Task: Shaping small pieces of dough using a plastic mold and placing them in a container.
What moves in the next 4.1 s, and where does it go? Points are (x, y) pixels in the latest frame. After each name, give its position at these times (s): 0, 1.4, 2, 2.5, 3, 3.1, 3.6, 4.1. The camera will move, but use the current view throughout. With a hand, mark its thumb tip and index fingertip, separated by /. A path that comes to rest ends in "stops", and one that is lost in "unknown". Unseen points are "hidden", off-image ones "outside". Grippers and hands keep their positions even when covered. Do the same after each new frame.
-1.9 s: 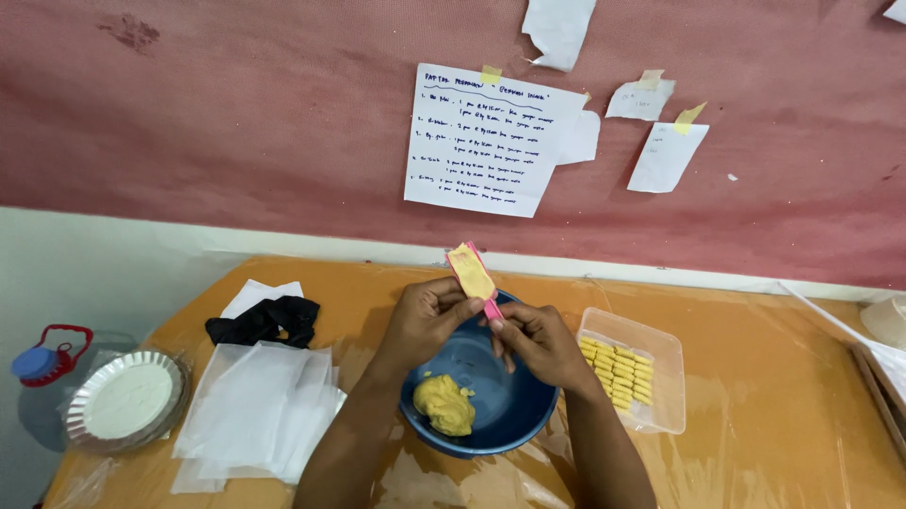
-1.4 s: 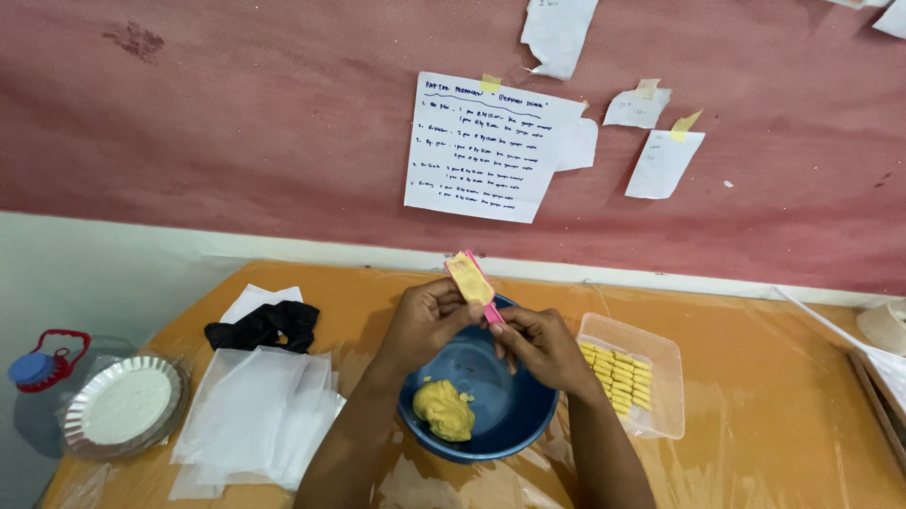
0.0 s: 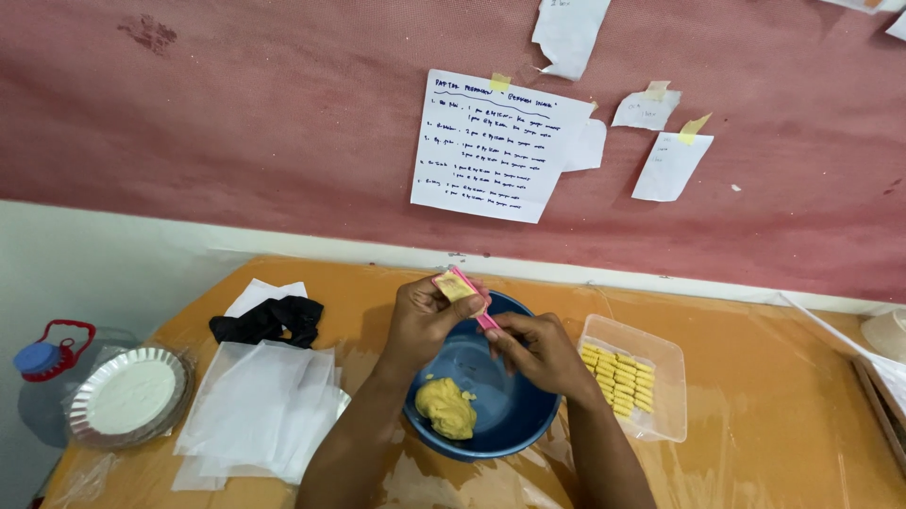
pink ridged plastic mold: (466, 297) (465, 300) (466, 303) (458, 312) (470, 349) (470, 348) (472, 349) (472, 359)
small yellow dough piece: (454, 287) (458, 296) (460, 298) (460, 301) (477, 345) (477, 344) (479, 345) (480, 355)
left hand: (484, 299)/(481, 283) (470, 286)/(460, 269) (459, 282)/(455, 269) (463, 330)/(466, 319) (480, 378)/(482, 346) (480, 379)/(480, 347) (479, 381)/(480, 349) (487, 382)/(485, 357)
right hand: (492, 332)/(478, 332) (491, 328)/(475, 325) (492, 331)/(476, 328) (495, 323)/(503, 333) (497, 321)/(505, 344) (497, 316)/(507, 345) (497, 322)/(505, 342) (519, 317)/(520, 353)

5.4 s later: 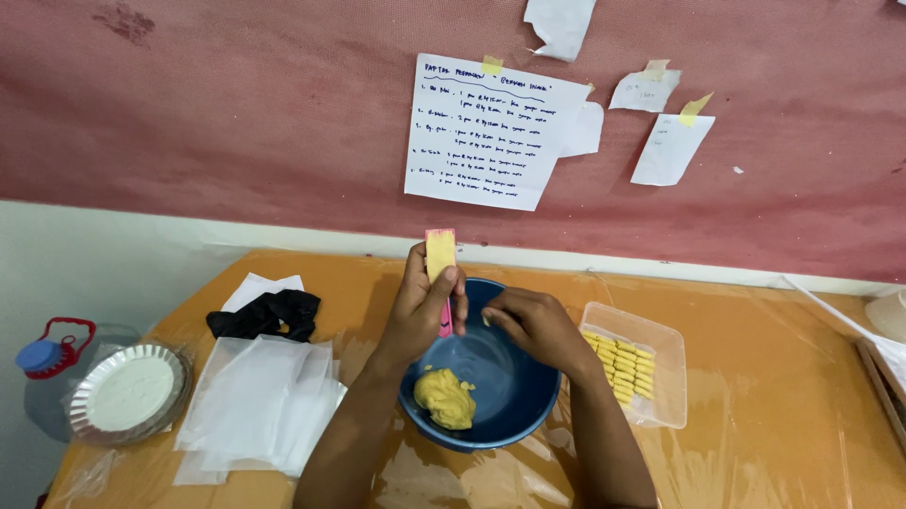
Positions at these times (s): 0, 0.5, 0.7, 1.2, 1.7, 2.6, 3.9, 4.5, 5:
pink ridged plastic mold: (442, 277) (442, 276) (465, 282) (471, 287) (470, 285) (477, 278) (466, 288) stops
small yellow dough piece: (440, 256) (438, 254) (462, 267) (462, 280) (461, 280) (469, 272) (458, 282) (455, 285) (446, 282)
left hand: (451, 269)/(452, 251) (455, 267)/(450, 251) (478, 281)/(472, 262) (488, 286)/(487, 279) (490, 288)/(490, 277) (510, 311)/(434, 227) (499, 303)/(426, 219) (499, 303)/(423, 218) (475, 292)/(400, 209)
right hand: (485, 307)/(481, 316) (471, 327)/(460, 323) (472, 320)/(464, 320) (502, 310)/(491, 319) (504, 305)/(493, 311) (509, 300)/(496, 306) (499, 305)/(480, 309) (497, 307)/(479, 316) (498, 315)/(481, 320)

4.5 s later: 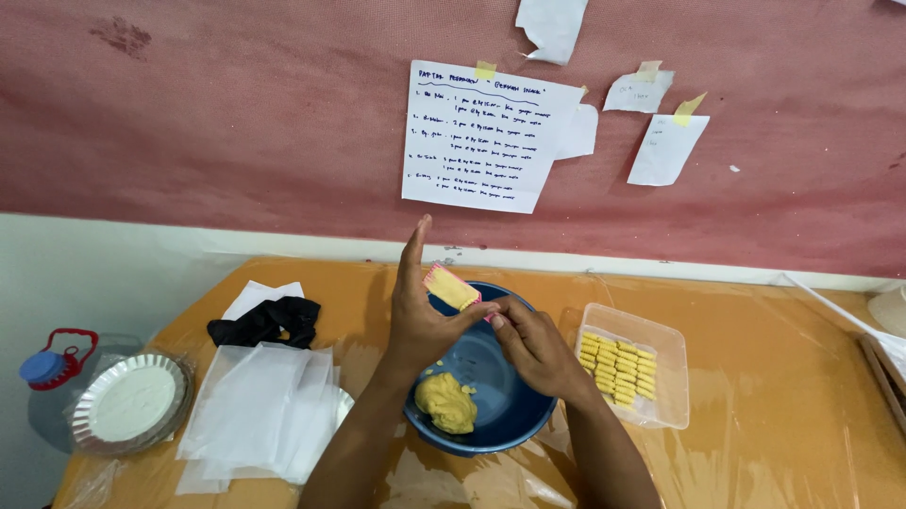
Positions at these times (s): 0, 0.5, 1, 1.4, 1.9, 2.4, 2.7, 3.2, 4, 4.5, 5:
pink ridged plastic mold: (463, 294) (461, 297) (484, 267) (458, 274) (474, 332) (472, 334) (468, 333) (468, 321) (464, 326) (468, 331) (473, 330)
small yellow dough piece: (453, 288) (444, 286) (475, 250) (460, 254) (494, 329) (495, 326) (494, 321) (496, 307) (502, 307) (584, 260) hidden
left hand: (496, 306)/(420, 223) (473, 295)/(396, 214) (454, 275)/(420, 237) (463, 282)/(469, 297) (460, 348)/(466, 341) (453, 350)/(470, 321) (451, 349)/(461, 334) (455, 337)/(448, 346) (451, 348)/(444, 347) (450, 351)/(445, 351) (452, 347)/(450, 354)
right hand: (495, 310)/(477, 319) (496, 318)/(480, 322) (508, 307)/(489, 302) (489, 318)/(493, 298) (467, 350)/(492, 261) (480, 342)/(499, 258) (497, 332)/(514, 259) (498, 314)/(498, 310) (505, 305)/(507, 290) (592, 262)/(588, 251) (641, 386)/(635, 379)

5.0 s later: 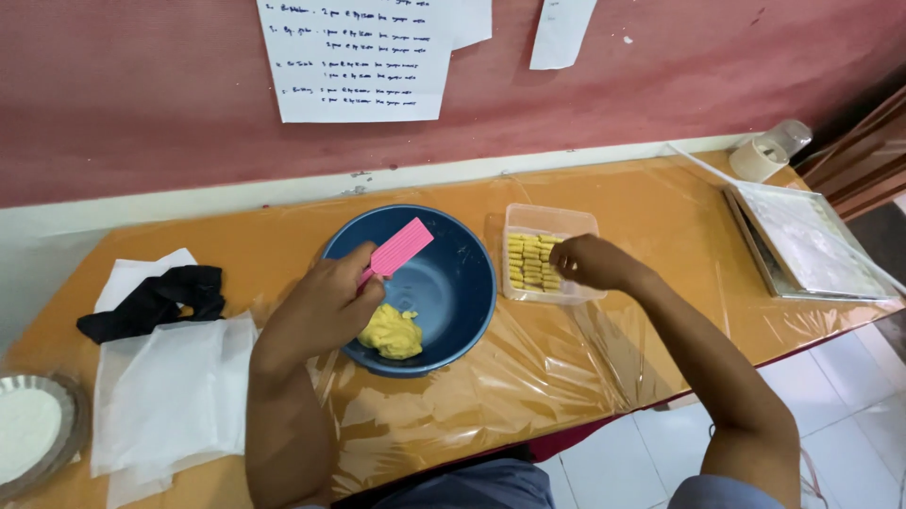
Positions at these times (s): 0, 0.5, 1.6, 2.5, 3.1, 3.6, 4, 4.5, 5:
pink ridged plastic mold: (392, 254) (394, 253) (352, 210) (347, 205) (348, 203) (337, 202) stops
large yellow dough lump: (389, 331) (389, 331) (389, 331) (389, 331) (393, 330) (405, 323) (434, 310) (430, 312) (426, 311)
left hand: (374, 277)/(373, 285) (378, 274)/(378, 283) (371, 249)/(358, 230) (373, 245)/(353, 230) (366, 236)/(348, 217) (354, 232)/(332, 215) stops
right hand: (560, 271)/(555, 265) (568, 284)/(565, 282) (429, 313)/(411, 302) (375, 306)/(377, 293) (374, 338)/(353, 298) (387, 322)/(403, 296) (413, 281)/(419, 269) (380, 303)/(381, 296) (423, 297)/(423, 289)

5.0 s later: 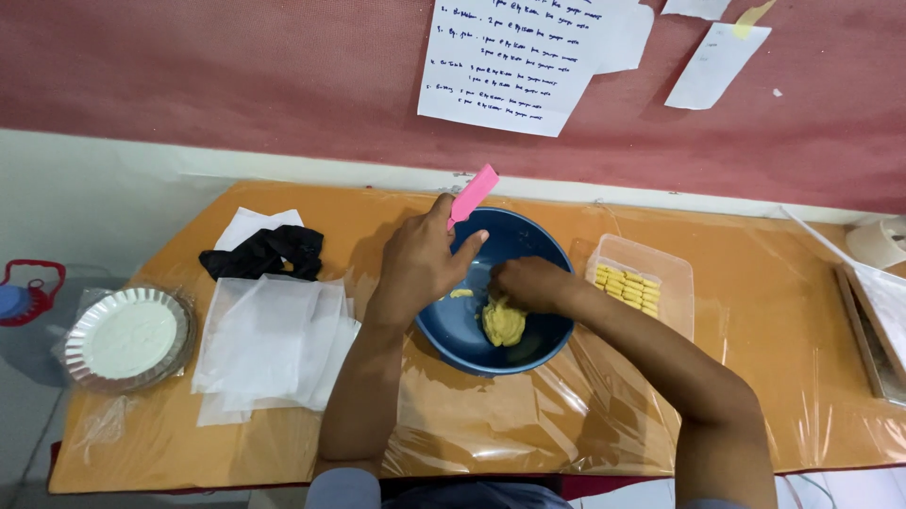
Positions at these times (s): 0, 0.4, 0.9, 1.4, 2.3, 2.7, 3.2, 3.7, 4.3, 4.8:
large yellow dough lump: (503, 321) (506, 285) (491, 260) (501, 257) stops
small yellow dough piece: hidden hidden hidden hidden hidden (456, 304) (456, 302) (456, 295) (459, 290) (462, 284)
right hand: (505, 307)/(505, 299) (512, 265)/(510, 258) (505, 242)/(496, 229) (476, 301)/(457, 285) (452, 306)/(441, 284) (459, 309)/(441, 299) (458, 310)/(437, 285) (459, 302)/(445, 288) (460, 304)/(459, 289) (463, 285)/(453, 282)

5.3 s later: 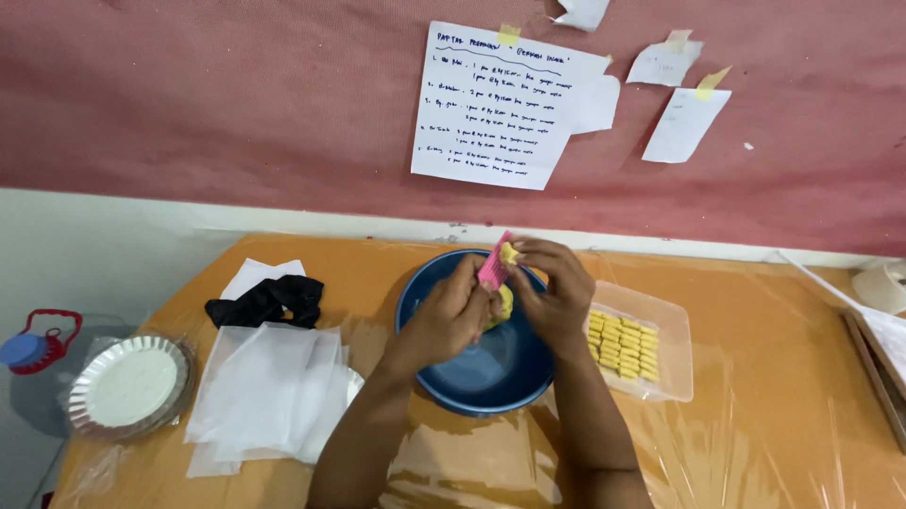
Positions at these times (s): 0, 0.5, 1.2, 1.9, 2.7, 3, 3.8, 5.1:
pink ridged plastic mold: (493, 269) (489, 254) (507, 270) (505, 269) (510, 276) (509, 271) (512, 275) (520, 279)
small yellow dough piece: (508, 254) (495, 252) (509, 279) (506, 273) (509, 278) (512, 271) (512, 274) (520, 277)
left hand: (487, 286)/(501, 283) (494, 263)/(493, 279) (502, 265)/(497, 302) (513, 274)/(508, 292) (524, 292)/(513, 295) (510, 298)/(506, 289) (489, 313)/(501, 285) (502, 300)/(505, 284)
right hand: (504, 262)/(516, 256) (500, 268)/(498, 260) (512, 284)/(516, 274) (523, 264)/(529, 248) (516, 261)/(524, 253) (522, 252)/(526, 249) (512, 271)/(507, 299) (498, 279)/(504, 301)

